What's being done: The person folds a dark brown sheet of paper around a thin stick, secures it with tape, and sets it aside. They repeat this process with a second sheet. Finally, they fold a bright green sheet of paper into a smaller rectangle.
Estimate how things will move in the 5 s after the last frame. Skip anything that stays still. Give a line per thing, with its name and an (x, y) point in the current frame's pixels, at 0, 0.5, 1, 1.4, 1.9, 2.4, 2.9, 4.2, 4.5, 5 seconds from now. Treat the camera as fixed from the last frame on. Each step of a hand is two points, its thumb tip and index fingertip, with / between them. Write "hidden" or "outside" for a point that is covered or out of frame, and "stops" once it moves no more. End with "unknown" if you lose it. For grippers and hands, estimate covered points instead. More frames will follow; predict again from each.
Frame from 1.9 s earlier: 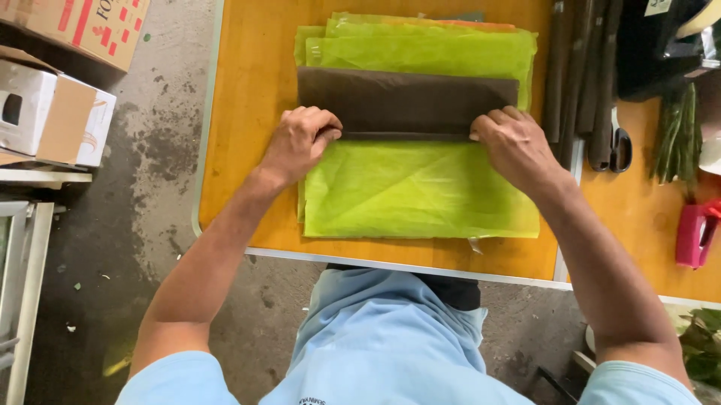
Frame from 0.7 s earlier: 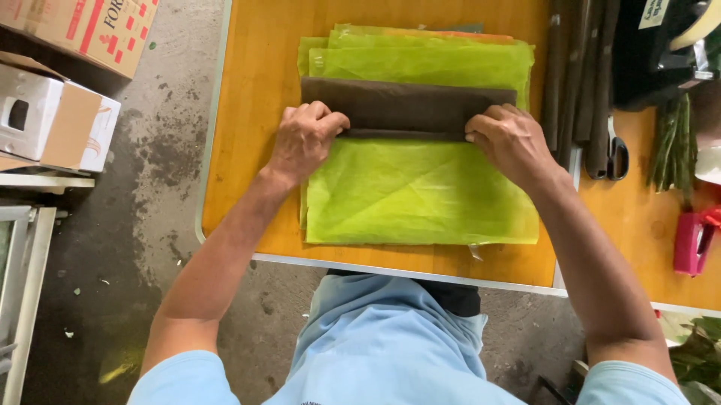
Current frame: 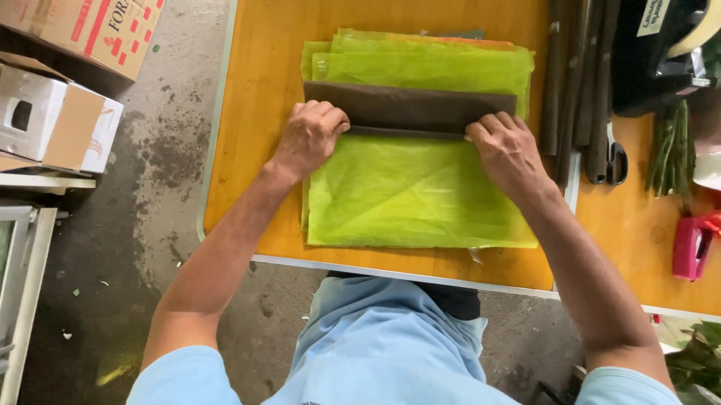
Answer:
dark brown paper sheet (roll): (408, 111) (409, 109) (408, 110) (409, 109) (409, 109) (409, 106) (408, 106) (408, 100) stops
left hand: (345, 126)/(342, 126) (348, 134)/(347, 126) (349, 119)/(345, 119) (349, 118)/(348, 117) (353, 120)/(350, 119) (349, 114)/(355, 114) (356, 117)/(353, 115) (356, 101)/(352, 101) stops
right hand: (476, 133)/(474, 138) (465, 135)/(469, 136) (461, 133)/(467, 132) (467, 124)/(471, 128) (465, 128)/(468, 128) (462, 118)/(464, 117) (458, 126)/(462, 122) (458, 106)/(460, 107) (460, 105)/(460, 105) (452, 103)/(457, 107)

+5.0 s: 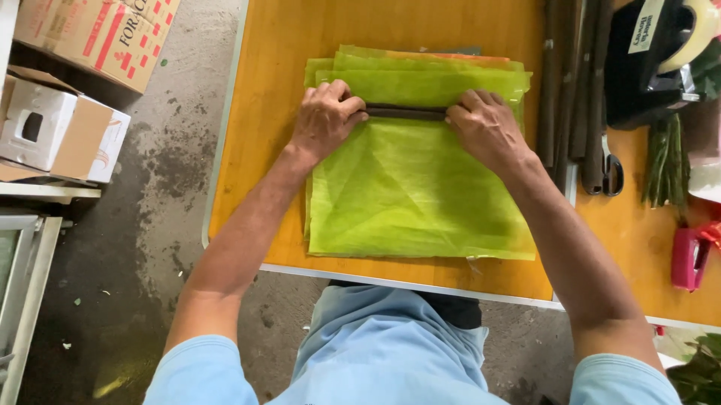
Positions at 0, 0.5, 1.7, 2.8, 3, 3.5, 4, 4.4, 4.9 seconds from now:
dark brown paper sheet (roll): (407, 111) (407, 110) (413, 116) (420, 145) (437, 141) (451, 152) (457, 147) (481, 142) (493, 144)
left hand: (360, 115)/(356, 112) (364, 99)/(356, 103) (376, 115)/(385, 111) (412, 150)/(416, 165) (433, 145)/(436, 162) (446, 159)/(449, 169) (458, 151)/(459, 161) (478, 149)/(478, 160) (490, 152)/(489, 163)
right hand: (451, 117)/(455, 121) (451, 107)/(451, 103) (464, 116)/(463, 109) (542, 115)/(538, 90) (439, 138)/(440, 117) (462, 130)/(461, 124) outside (703, 69)/(692, 75) outside

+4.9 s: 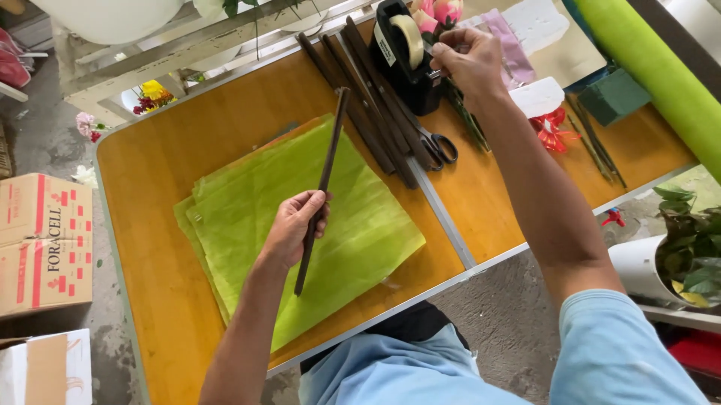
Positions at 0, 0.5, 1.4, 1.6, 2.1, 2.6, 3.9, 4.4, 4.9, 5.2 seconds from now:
dark brown paper sheet (roll): (322, 189) (307, 193) (309, 206) (309, 206) (310, 207) (305, 180) (284, 181) (277, 183) (277, 184) (280, 193)
piece of clear tape: hidden (432, 69) (431, 72) (431, 74) (446, 85) (343, 167) (283, 187) (282, 186) (282, 198) (286, 204)
left hand: (324, 195)/(331, 202) (309, 199)/(318, 203) (310, 206)/(318, 208) (311, 207)/(318, 209) (310, 204)/(317, 209) (303, 191)/(310, 188) (282, 195)/(279, 182) (259, 185)/(269, 188) (256, 185)/(263, 185) (259, 192)/(270, 192)
right hand: (433, 46)/(438, 42) (438, 68)/(444, 79) (436, 78)/(440, 84) (436, 79)/(441, 85) (442, 87)/(443, 93) (353, 173)/(347, 163) (285, 186)/(291, 191) (280, 194)/(285, 194) (285, 201)/(287, 199) (284, 208)/(279, 204)

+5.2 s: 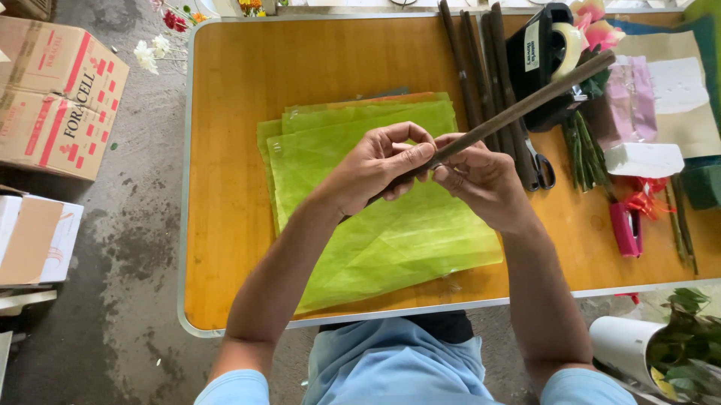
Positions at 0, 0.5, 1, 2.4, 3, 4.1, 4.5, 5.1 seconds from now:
dark brown paper sheet (roll): (439, 155) (433, 147) (427, 132) (439, 138) (430, 139) (442, 143) (453, 143) (523, 115)
piece of clear tape: (434, 168) (432, 159) (427, 141) (436, 145) (430, 144) (441, 146) hidden hidden
left hand: (429, 146)/(433, 151) (431, 172)/(430, 142) (424, 150)/(425, 130) (428, 147)/(430, 138) (429, 156)/(428, 139) (438, 160)/(438, 152) (448, 150)/(456, 159) (397, 114)/(396, 95)
right hand: (430, 171)/(426, 165) (439, 174)/(436, 155) (436, 160)/(436, 154) (435, 151)/(438, 146) (440, 152)/(455, 126) (435, 153)/(448, 123) (455, 149)/(446, 143) (514, 102)/(529, 82)

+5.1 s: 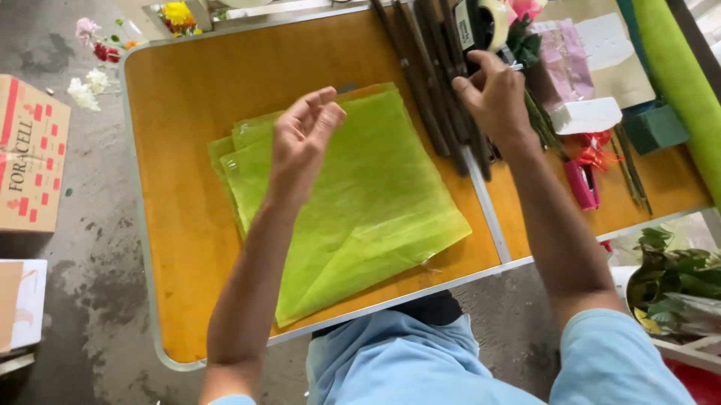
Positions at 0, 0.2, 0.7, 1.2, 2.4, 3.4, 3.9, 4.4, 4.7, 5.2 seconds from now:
dark brown paper sheet (roll): (467, 92) (461, 84) (477, 106) stops
bright green paper sheet: (344, 202) (344, 202) (344, 202) (344, 202) (349, 173) (381, 180) (339, 193) (300, 183) (270, 178) (277, 194)
left hand: (337, 111)/(335, 93) (262, 85)/(264, 73) (188, 76)/(194, 69) (309, 283)/(278, 255) (316, 245)/(308, 240) (350, 136)/(336, 143) unknown
right hand: (455, 81)/(465, 59) (459, 77)/(469, 71) (417, 212)/(414, 189) (445, 217)/(448, 210) (446, 212)/(453, 184) (465, 172)/(440, 142) (419, 226)/(401, 209) (461, 245)/(413, 186) (400, 298)/(401, 202) (398, 207)/(391, 205)

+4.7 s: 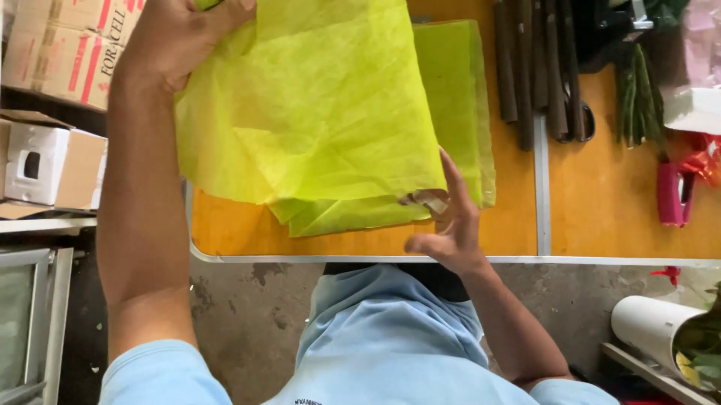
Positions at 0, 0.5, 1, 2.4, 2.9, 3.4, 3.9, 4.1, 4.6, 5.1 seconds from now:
bright green paper sheet: (313, 96) (316, 114) (337, 157) (348, 167) stops
scrap of clear tape: (426, 200) hidden hidden hidden (449, 175) (460, 163) (437, 165) (418, 146) (426, 152) (421, 152)
left hand: (256, 2)/outside (250, 32)/(249, 25) (440, 135)/(453, 131) (443, 176)/(460, 131) (442, 179)/(459, 129) (458, 171)/(465, 160) (432, 168)/(431, 169) (406, 150)/(410, 148) (421, 159)/(428, 149) (417, 161)/(426, 154)
right hand: (409, 249)/(442, 152) (437, 157)/(430, 154) (452, 149)/(452, 147) (452, 164)/(470, 127) (447, 178)/(466, 147) (459, 165)/(497, 133) (446, 171)/(474, 132) (484, 162)/(479, 147) (429, 157)/(425, 148) (422, 163)/(422, 152)

